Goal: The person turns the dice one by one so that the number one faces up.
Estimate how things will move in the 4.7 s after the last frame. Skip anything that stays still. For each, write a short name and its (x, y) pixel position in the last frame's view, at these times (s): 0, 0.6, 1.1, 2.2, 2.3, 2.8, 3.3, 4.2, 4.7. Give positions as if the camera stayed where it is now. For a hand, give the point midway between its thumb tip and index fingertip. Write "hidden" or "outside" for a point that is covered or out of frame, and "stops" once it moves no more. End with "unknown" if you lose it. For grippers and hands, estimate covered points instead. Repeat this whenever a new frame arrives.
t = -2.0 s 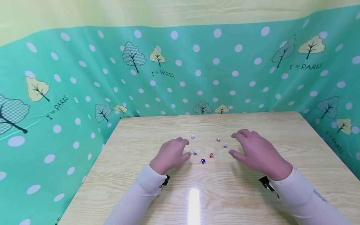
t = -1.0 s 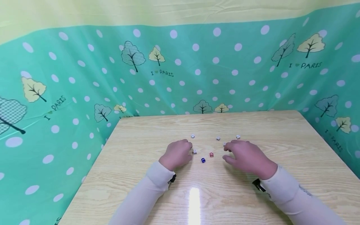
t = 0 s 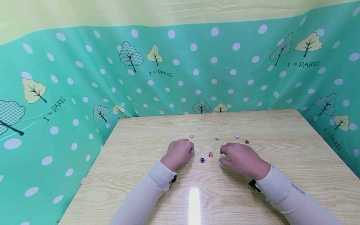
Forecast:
blue die: (202, 160) (203, 159) (196, 165) (184, 180) stops
red die: (210, 154) (210, 154) (210, 154) (210, 154) (210, 154) (211, 154) (217, 160) (235, 181) (237, 183)
left hand: (189, 154) (201, 160) (192, 166) (182, 184) stops
right hand: (221, 159) (221, 159) (221, 160) (211, 156) (210, 156) (210, 157) (217, 163) (235, 185) (237, 186)

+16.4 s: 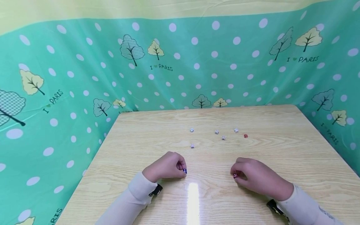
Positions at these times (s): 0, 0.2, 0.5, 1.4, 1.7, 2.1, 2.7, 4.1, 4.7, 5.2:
red die: (235, 176) (235, 176) (235, 175) (235, 175) (236, 175) (237, 175) (237, 176) (261, 154) (272, 150) (272, 150)
right hand: (233, 180) (233, 180) (233, 180) (235, 179) (235, 178) (236, 179) (236, 180) (260, 156) (270, 153) (271, 153)

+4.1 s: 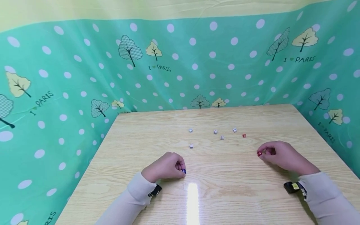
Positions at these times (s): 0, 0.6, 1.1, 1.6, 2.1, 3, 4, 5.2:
red die: (259, 154) (270, 150) stops
white die: (191, 146) (191, 146) (191, 146) (191, 146) (191, 146) (190, 147) (217, 171) (232, 175)
right hand: (259, 156) (268, 152) (269, 152) (255, 150) (214, 149) (188, 150) (217, 173) (231, 178)

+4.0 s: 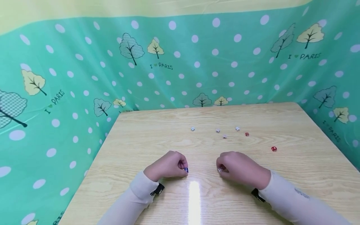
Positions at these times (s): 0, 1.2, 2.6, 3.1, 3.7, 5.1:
white die: (219, 170) (235, 175) stops
right hand: (219, 173) (234, 177) (234, 179) (230, 180) (231, 178) (234, 178)

